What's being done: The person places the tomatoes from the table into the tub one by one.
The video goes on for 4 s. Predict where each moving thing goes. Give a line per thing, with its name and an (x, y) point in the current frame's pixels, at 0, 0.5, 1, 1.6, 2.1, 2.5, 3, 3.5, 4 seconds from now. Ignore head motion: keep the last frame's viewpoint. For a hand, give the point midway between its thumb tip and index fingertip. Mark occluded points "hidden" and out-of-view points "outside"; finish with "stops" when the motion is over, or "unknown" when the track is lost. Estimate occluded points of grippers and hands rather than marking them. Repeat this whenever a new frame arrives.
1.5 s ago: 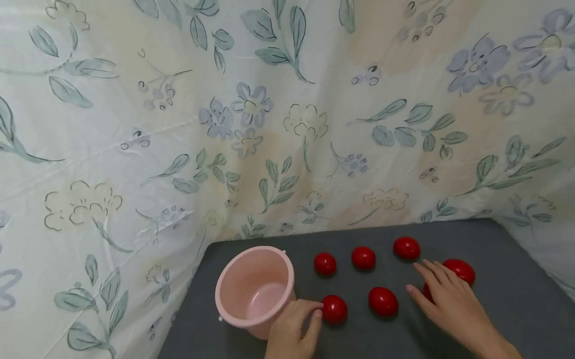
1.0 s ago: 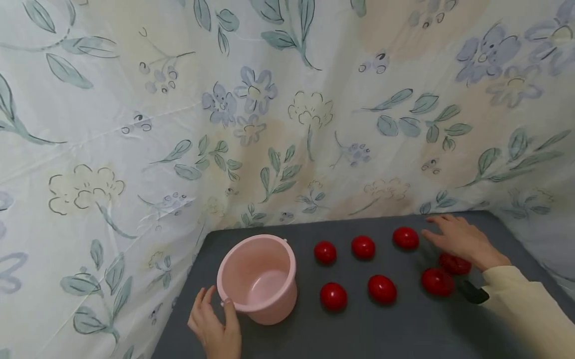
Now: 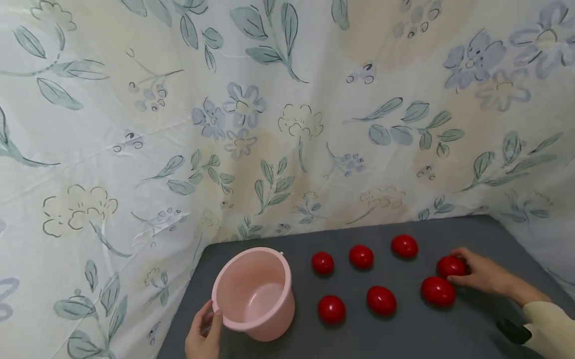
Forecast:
red tomato: (453, 267) (447, 263) (441, 218) (424, 182) (381, 190) (340, 194) (292, 201) (251, 253) (254, 292)
right hand: (453, 267) (447, 261) (442, 216) (425, 181) (381, 189) (340, 194) (288, 201) (247, 256) (246, 300)

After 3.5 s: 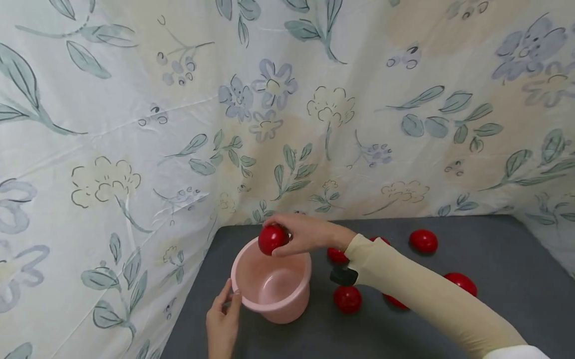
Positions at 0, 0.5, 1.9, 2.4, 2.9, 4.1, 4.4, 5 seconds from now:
red tomato: (273, 240) (273, 279) hidden hidden (278, 292) stops
right hand: (271, 243) (268, 286) unknown

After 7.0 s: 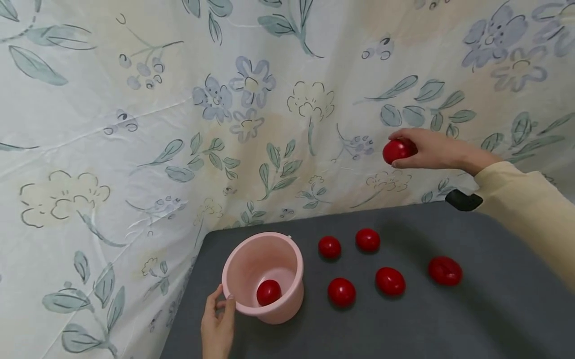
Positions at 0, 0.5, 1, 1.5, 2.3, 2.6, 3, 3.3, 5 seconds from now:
red tomato: (399, 153) (383, 156) (335, 163) (291, 190) (254, 261) (252, 265) (262, 269) (272, 268) (284, 275)
right hand: (395, 155) (379, 158) (333, 165) (287, 193) (250, 266) (246, 275) (260, 282) (270, 275) unknown

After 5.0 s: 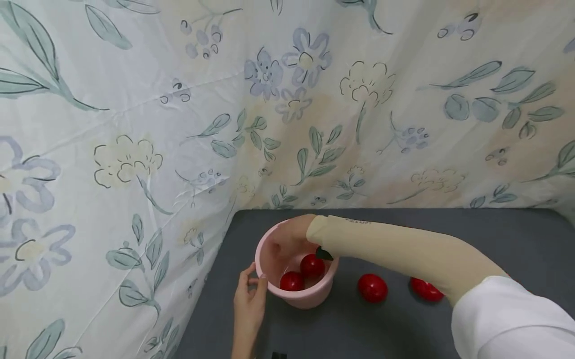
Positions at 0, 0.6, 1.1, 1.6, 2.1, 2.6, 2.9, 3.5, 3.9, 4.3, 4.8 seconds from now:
red tomato: (406, 237) (406, 237) (406, 237) (406, 237) (402, 237) (403, 233) (405, 214) (410, 170) (404, 158) (364, 171) (315, 189)

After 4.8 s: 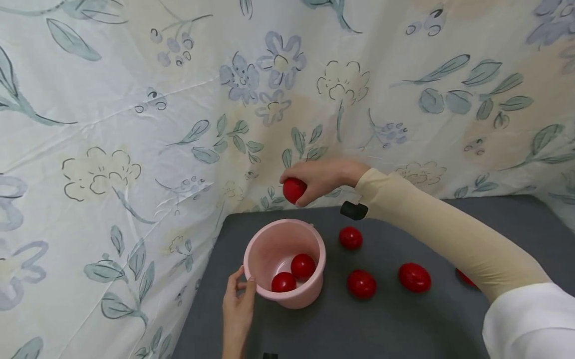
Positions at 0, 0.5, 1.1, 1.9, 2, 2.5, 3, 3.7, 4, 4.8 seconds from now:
red tomato: (296, 189) (265, 212) (267, 253) (274, 261) (275, 261) (289, 263) (286, 260) stops
right hand: (292, 196) (263, 221) (266, 264) (279, 272) (278, 272) (284, 274) (280, 266) (285, 186) (315, 185) (340, 234)

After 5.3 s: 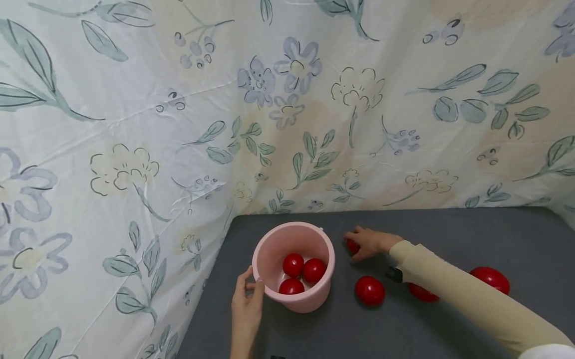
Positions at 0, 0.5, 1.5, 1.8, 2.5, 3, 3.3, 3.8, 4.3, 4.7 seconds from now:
red tomato: (355, 245) (354, 244) (354, 171) (335, 181) (288, 207) (287, 247) (302, 256) (309, 259) (308, 255) (306, 258)
right hand: (350, 251) (351, 248) (348, 178) (329, 187) (287, 216) (287, 260) (297, 272) (306, 273) (304, 265) (278, 244)

